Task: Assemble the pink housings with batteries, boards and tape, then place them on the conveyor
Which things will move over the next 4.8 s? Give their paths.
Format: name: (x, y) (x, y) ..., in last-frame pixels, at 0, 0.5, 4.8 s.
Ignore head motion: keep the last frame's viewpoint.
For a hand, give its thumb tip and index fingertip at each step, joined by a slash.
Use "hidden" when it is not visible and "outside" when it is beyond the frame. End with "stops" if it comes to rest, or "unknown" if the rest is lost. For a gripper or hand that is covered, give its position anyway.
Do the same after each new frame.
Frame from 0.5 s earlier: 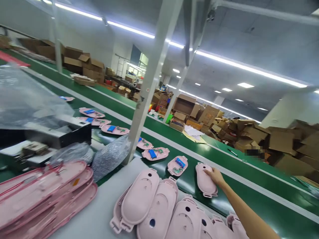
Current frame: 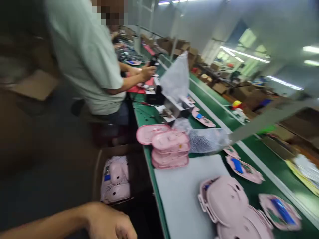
pink housing with round hole: (246, 228) (145, 207) hidden

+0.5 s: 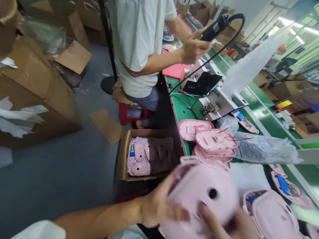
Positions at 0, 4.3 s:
left hand: (194, 225)/(195, 167) (303, 232)/(271, 200)
right hand: (197, 207)/(195, 191) outside

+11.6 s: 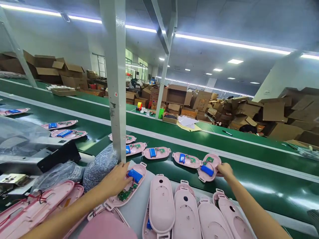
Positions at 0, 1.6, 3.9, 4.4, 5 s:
pink base with battery and board: (209, 167) (271, 232) outside stops
pink base with battery and board: (129, 185) (140, 178) stops
pink base with battery and board: (187, 160) (167, 147) (159, 169) stops
darker pink cover with red wires: (107, 227) hidden outside outside outside
left hand: (136, 175)/(136, 166) (176, 144)/(173, 143) outside outside outside
right hand: (216, 161)/(217, 161) (281, 235)/(279, 228) outside outside outside

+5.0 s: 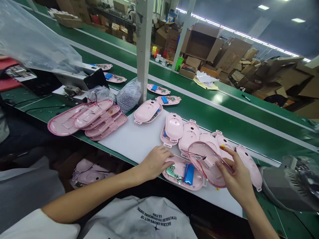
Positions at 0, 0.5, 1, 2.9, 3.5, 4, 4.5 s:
darker pink cover with red wires: (209, 163) (199, 167) (194, 165) hidden hidden (181, 149) (189, 151)
small piece of yellow tape: hidden hidden hidden hidden hidden (293, 177) (213, 154)
left hand: (174, 164)/(175, 159) (173, 161)/(174, 159) (180, 160)/(182, 158) unknown
right hand: (219, 162)/(221, 149) (207, 163)/(206, 149) (202, 161)/(204, 146) (306, 186)/(288, 186) outside/(305, 188) (292, 179)/(291, 176) (215, 157)/(212, 161)

